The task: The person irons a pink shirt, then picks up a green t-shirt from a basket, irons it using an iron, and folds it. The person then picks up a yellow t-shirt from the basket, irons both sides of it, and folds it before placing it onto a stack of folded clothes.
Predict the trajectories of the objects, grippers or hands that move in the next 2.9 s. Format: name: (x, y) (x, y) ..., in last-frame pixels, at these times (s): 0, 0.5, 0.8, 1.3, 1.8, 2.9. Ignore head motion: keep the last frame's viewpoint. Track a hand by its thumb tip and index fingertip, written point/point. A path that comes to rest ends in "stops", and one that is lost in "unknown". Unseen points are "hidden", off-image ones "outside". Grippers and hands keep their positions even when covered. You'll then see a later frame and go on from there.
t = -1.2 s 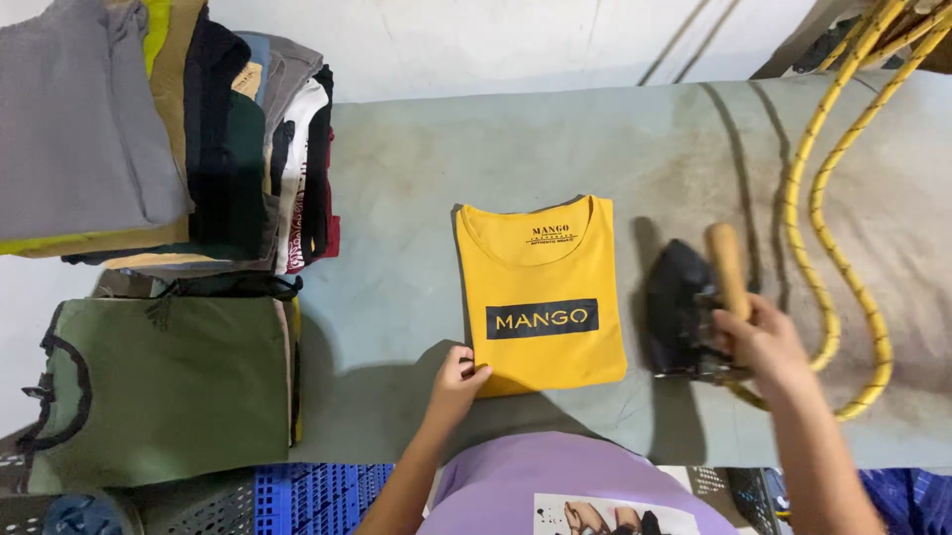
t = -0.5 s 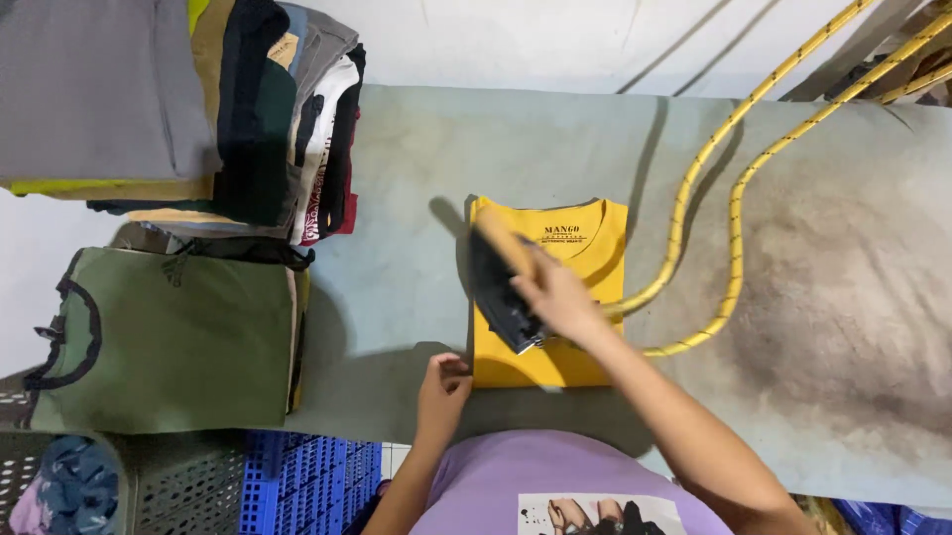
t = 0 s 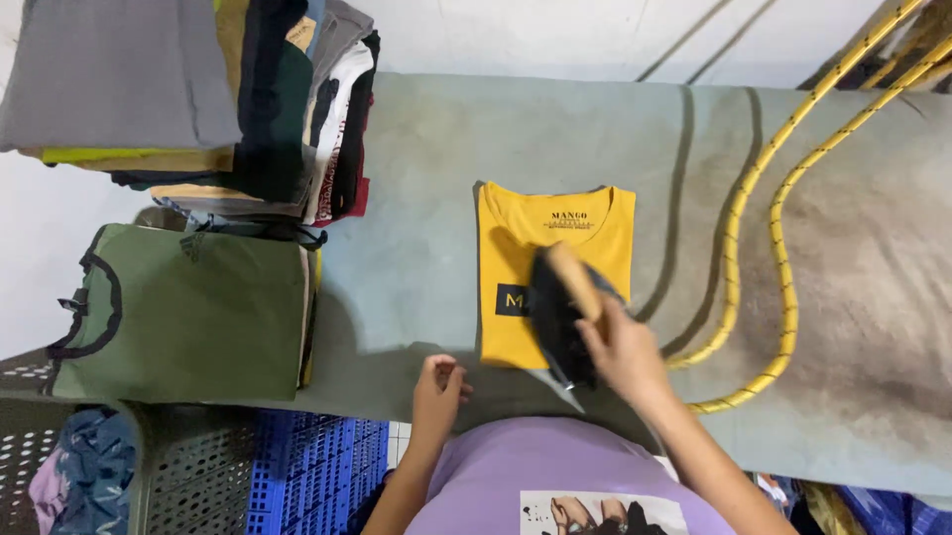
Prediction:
black iron with wooden handle: (573, 315) (722, 304) (721, 304) (721, 304) (721, 304) hidden
folded yellow MANGO t-shirt: (547, 272) (547, 272) (547, 272) (539, 308) (517, 322) (231, 282)
left hand: (459, 372)/(454, 364) (482, 360)/(482, 360) (482, 332)/(475, 337) (477, 364)/(484, 354) (457, 345)/(473, 324) (307, 348)/(310, 337)
right hand: (584, 324)/(599, 299) (738, 307)/(767, 284) (611, 357)/(613, 349) (617, 377)/(621, 371) (618, 347)/(612, 346) (330, 216)/(329, 203)

